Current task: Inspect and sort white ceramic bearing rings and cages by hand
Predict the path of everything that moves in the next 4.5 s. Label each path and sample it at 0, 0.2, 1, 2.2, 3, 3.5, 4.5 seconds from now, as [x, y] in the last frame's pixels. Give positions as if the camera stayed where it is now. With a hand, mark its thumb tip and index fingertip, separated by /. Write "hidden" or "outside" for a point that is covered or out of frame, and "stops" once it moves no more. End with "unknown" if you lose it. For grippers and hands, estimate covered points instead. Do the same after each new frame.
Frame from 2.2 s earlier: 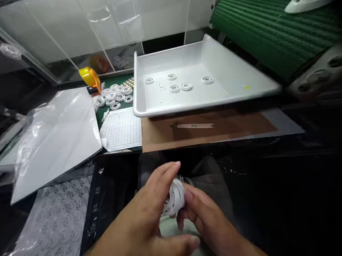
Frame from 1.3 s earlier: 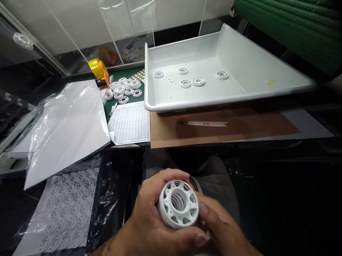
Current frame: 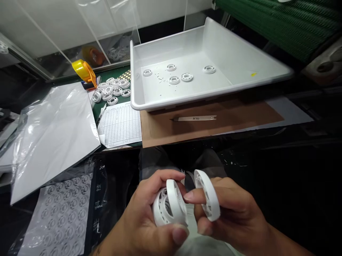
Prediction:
stack of white bearing rings: [174, 205] [174, 205] [179, 201] [213, 193] [179, 194] [178, 199] [190, 204]
left hand: [194, 252]/[187, 180] [186, 248]/[184, 178] [153, 226]/[176, 160] [158, 185]/[172, 156] [141, 173]/[167, 153] [152, 168]/[170, 154] [139, 160]/[168, 151]
right hand: [199, 237]/[184, 206] [198, 245]/[178, 210] [184, 228]/[178, 217] [192, 223]/[191, 202] [170, 227]/[173, 217] [168, 235]/[177, 228] [164, 221]/[172, 193]

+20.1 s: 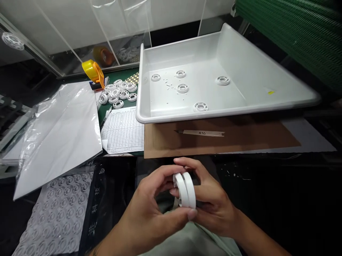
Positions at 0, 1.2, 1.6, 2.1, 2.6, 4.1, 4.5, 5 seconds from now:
utility knife labeled A16: [201, 133] [201, 133] [201, 133] [201, 133] [193, 136] [161, 234] [166, 226] [179, 224]
white bearing ring: [181, 191] [177, 213] [176, 217] [171, 213] [134, 227] [134, 247] [139, 228] [126, 207]
white bearing ring: [189, 191] [188, 224] [190, 229] [176, 226] [137, 243] [127, 245] [133, 234] [157, 206]
left hand: [196, 211]/[185, 171] outside/[189, 192] outside/[186, 194] outside/[180, 190] outside/[152, 196] outside/[140, 175] outside/[147, 176] outside/[136, 183]
right hand: [183, 213]/[171, 199] [198, 202]/[189, 244] [203, 215]/outside [188, 213]/[169, 249] [193, 135]/[185, 131] [158, 238]/[125, 214] [157, 241]/[131, 213] [161, 206]/[166, 222]

